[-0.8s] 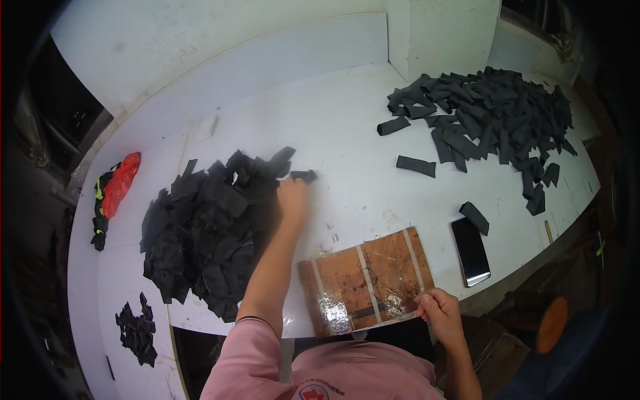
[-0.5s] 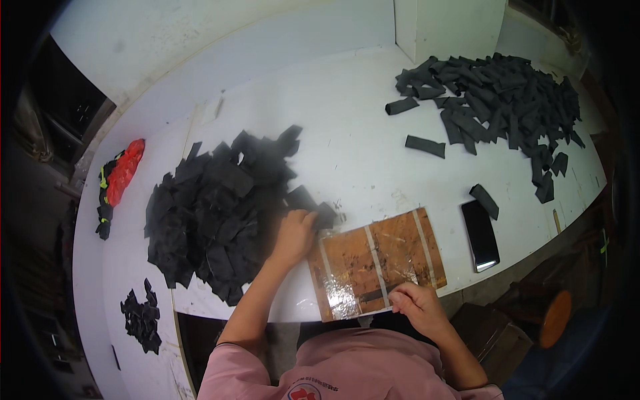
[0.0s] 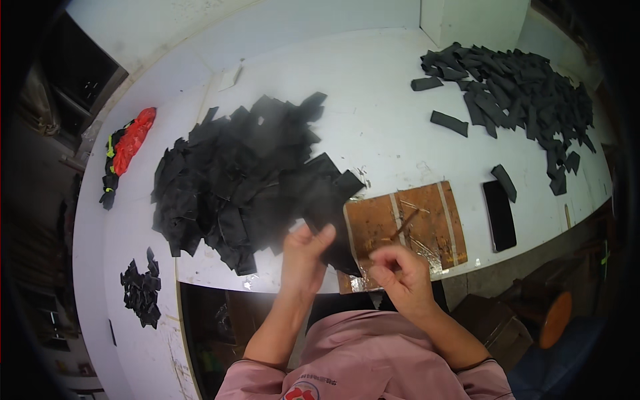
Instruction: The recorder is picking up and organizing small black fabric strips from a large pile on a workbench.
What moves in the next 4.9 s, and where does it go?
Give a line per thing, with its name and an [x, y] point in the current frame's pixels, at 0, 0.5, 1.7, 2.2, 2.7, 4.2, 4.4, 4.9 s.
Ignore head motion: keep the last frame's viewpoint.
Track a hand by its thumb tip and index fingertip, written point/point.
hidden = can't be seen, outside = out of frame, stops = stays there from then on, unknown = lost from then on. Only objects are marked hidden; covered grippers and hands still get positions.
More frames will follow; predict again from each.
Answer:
black fabric sleeve: [332, 238] [361, 270] [361, 280] [345, 239] [381, 246] [412, 237] [401, 222] [390, 215]
left hand: [331, 228]/[332, 216] [341, 248]/[346, 249] [349, 274]/[348, 276] [355, 264]/[352, 257] [363, 262]/[363, 249] [394, 225]/[399, 196] [389, 225]/[385, 199] [384, 222]/[384, 211]
right hand: [369, 271]/[375, 264] [367, 255]/[373, 265] [368, 273]/[375, 262] [377, 265]/[376, 258] [384, 263]/[387, 271] [403, 206]/[406, 220] [399, 212]/[398, 221] [397, 233]/[408, 218]

